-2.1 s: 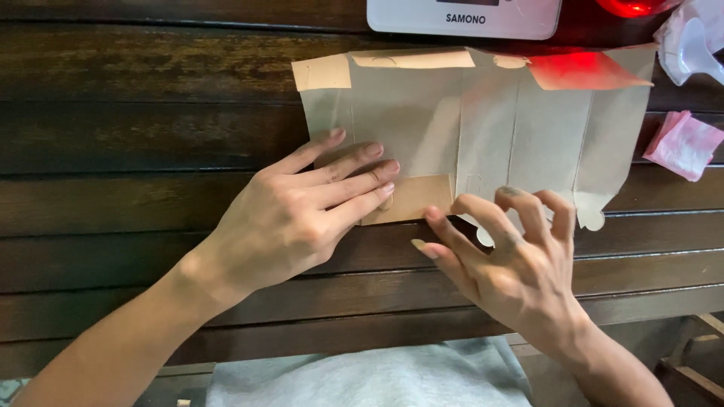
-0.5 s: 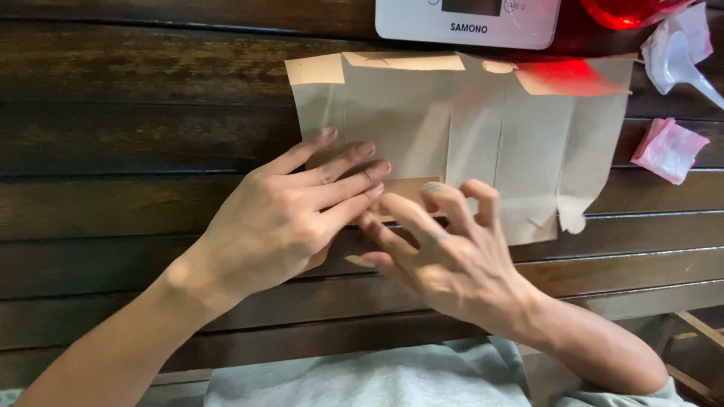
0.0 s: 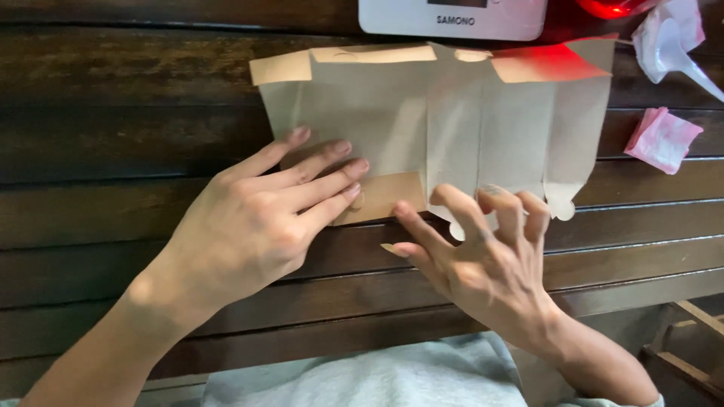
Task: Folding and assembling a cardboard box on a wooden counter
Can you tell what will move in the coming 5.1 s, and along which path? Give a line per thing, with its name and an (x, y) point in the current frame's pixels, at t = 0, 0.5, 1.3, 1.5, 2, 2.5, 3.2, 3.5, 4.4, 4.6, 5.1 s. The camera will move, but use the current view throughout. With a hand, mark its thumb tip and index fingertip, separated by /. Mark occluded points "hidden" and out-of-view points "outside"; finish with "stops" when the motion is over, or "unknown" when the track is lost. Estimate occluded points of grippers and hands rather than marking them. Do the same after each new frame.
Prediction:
flat brown cardboard box blank: (432, 136) (407, 133) (406, 131) (407, 127) (407, 126) (408, 135) (414, 131) (410, 130) (411, 129) (407, 128) (402, 129)
left hand: (324, 197)/(358, 187) (354, 194)/(336, 179) (376, 238)/(412, 206) (382, 241)/(411, 207) (384, 231)/(412, 205) (388, 223)/(417, 189) (427, 197)/(425, 196) (429, 195)/(425, 196) (422, 199)/(419, 201) (417, 196)/(411, 198) (414, 195)/(414, 193)
right hand: (387, 245)/(394, 202) (439, 223)/(433, 211) (441, 173)/(447, 168) (456, 181)/(451, 176) (446, 206)/(468, 185) (443, 206)/(444, 199) (470, 186)/(455, 201) (481, 188)/(447, 202) (467, 194)/(461, 191) (465, 232)/(464, 207) (440, 234)/(454, 191)

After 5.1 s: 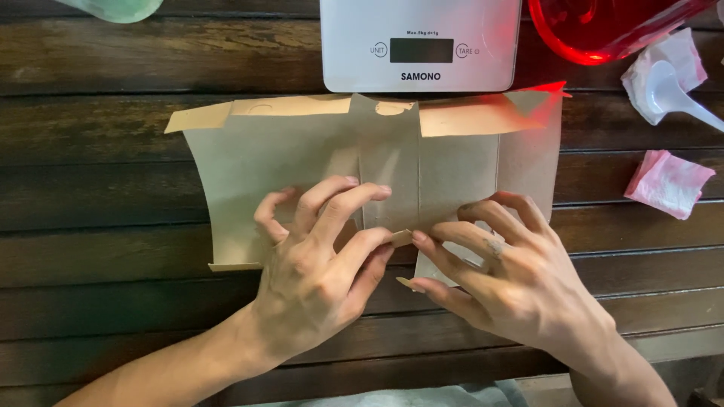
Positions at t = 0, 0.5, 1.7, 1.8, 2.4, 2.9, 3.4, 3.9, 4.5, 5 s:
left hand: (382, 241)/(380, 239) (389, 243)/(383, 245) (328, 259)/(382, 227) (342, 241)/(389, 220) (357, 263)/(389, 220) (348, 258)/(387, 219) (348, 265)/(387, 224) (347, 271)/(384, 228) (349, 266)/(383, 229) (352, 269)/(385, 223)
right hand: (409, 282)/(419, 239) (416, 255)/(417, 237) (399, 265)/(414, 255) (397, 264)/(416, 257) (377, 297)/(371, 247) (374, 291)/(396, 244) (362, 308)/(374, 252) (349, 304)/(369, 262) (377, 291)/(405, 252) (348, 309)/(362, 255)

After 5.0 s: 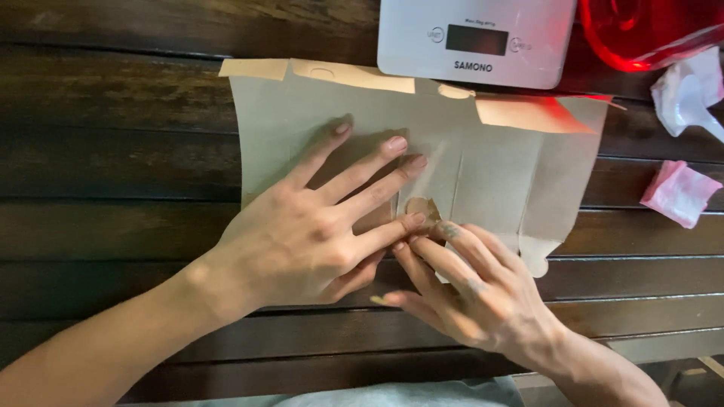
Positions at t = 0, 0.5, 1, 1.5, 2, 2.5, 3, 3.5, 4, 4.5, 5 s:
flat brown cardboard box blank: (411, 162) (407, 163) (406, 163) (407, 162) (407, 160) (408, 162) (410, 158) (407, 162) (387, 163) (363, 180) (356, 180)
left hand: (390, 259)/(429, 214) (385, 251)/(427, 215) (383, 253)/(433, 217) (384, 250)/(434, 216) (385, 250)/(419, 216) (386, 254)/(424, 216) (390, 253)/(424, 213) (386, 256)/(430, 215) (384, 240)/(395, 208) (402, 250)/(402, 220) (408, 260)/(397, 228)
right hand: (383, 300)/(402, 246) (376, 294)/(395, 248) (387, 284)/(411, 248) (392, 276)/(407, 243) (379, 278)/(398, 247) (402, 269)/(406, 246) (392, 275)/(403, 246) (388, 285)/(400, 246) (434, 285)/(448, 234) (435, 286)/(438, 254) (455, 282)/(485, 247)

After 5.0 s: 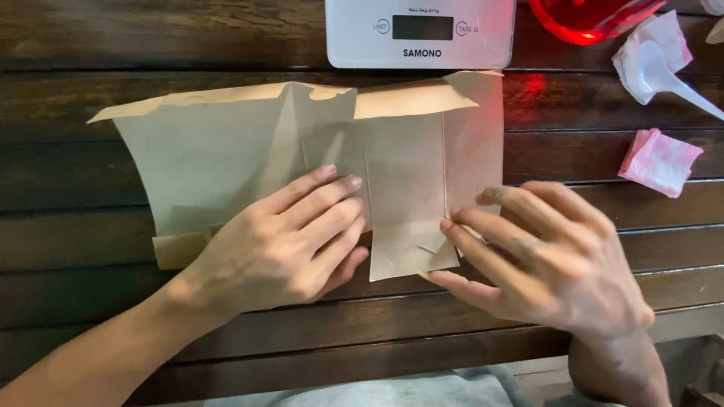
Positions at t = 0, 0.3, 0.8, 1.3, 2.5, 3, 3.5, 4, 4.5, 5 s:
left hand: (368, 245)/(358, 217) (378, 259)/(360, 216) (376, 255)/(362, 214) (372, 244)/(359, 216) (366, 241)/(376, 228) (367, 240)/(374, 229) (367, 254)/(403, 216) (370, 236)/(378, 201) (356, 223)/(386, 202) (356, 235)/(371, 213)
right hand: (422, 266)/(445, 228) (417, 270)/(425, 236) (447, 275)/(427, 262) (425, 277)/(421, 263) (430, 248)/(417, 230) (440, 240)/(417, 229) (429, 227)/(447, 209) (434, 201)/(440, 199) (407, 239)/(409, 232) (377, 276)/(379, 229)

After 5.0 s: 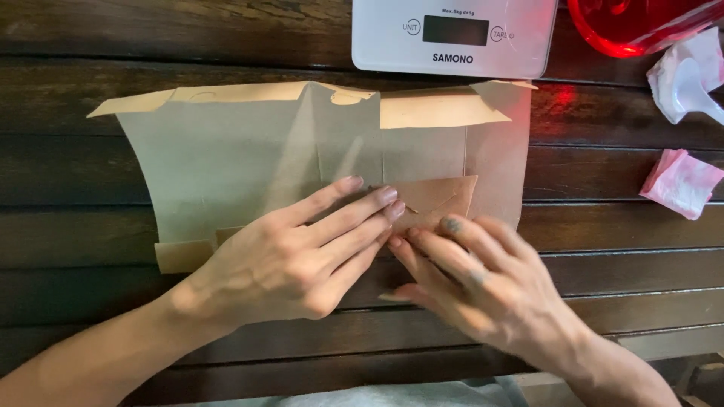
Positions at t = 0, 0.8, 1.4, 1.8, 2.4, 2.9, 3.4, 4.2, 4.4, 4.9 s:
flat brown cardboard box blank: (325, 173) (320, 172) (318, 172) (320, 174) (320, 171) (318, 170) (316, 171) (279, 182) (272, 186) (267, 193)
left hand: (375, 248)/(390, 225) (370, 241)/(385, 222) (375, 242)/(383, 223) (364, 245)/(379, 223) (376, 244)/(387, 221) (371, 235)/(396, 215) (363, 240)/(391, 212) (383, 242)/(349, 228) (391, 242)/(346, 237) (390, 275)/(401, 247)
right hand: (390, 288)/(397, 241) (361, 305)/(405, 240) (380, 285)/(425, 233) (352, 304)/(386, 241) (375, 290)/(415, 237) (370, 297)/(405, 241) (357, 304)/(387, 244) (409, 276)/(442, 225) (423, 279)/(441, 242) (447, 250)/(445, 231)

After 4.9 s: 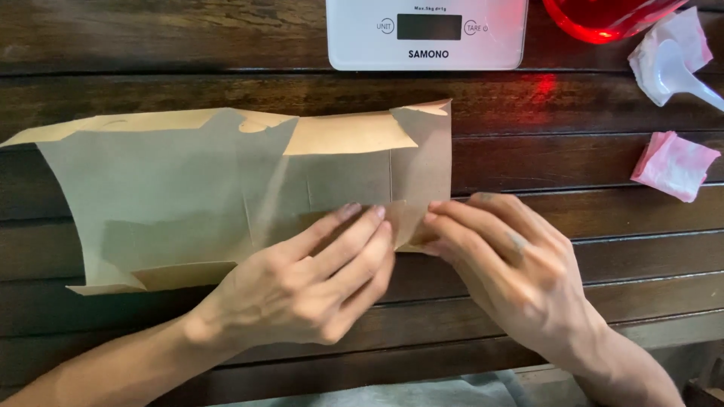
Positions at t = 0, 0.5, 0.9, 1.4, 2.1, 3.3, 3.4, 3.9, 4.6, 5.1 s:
left hand: (374, 269)/(387, 242) (359, 284)/(384, 233) (371, 270)/(402, 247) (363, 258)/(398, 228) (375, 267)/(415, 232) (357, 274)/(400, 224) (359, 269)/(397, 220) (364, 267)/(396, 219) (370, 265)/(401, 220) (369, 267)/(397, 227)
right hand: (433, 242)/(429, 223) (434, 232)/(425, 221) (443, 235)/(426, 212) (408, 277)/(415, 231) (430, 244)/(434, 224) (400, 268)/(405, 237) (393, 265)/(400, 238) (425, 259)/(422, 244) (440, 254)/(438, 248) (392, 264)/(394, 235)

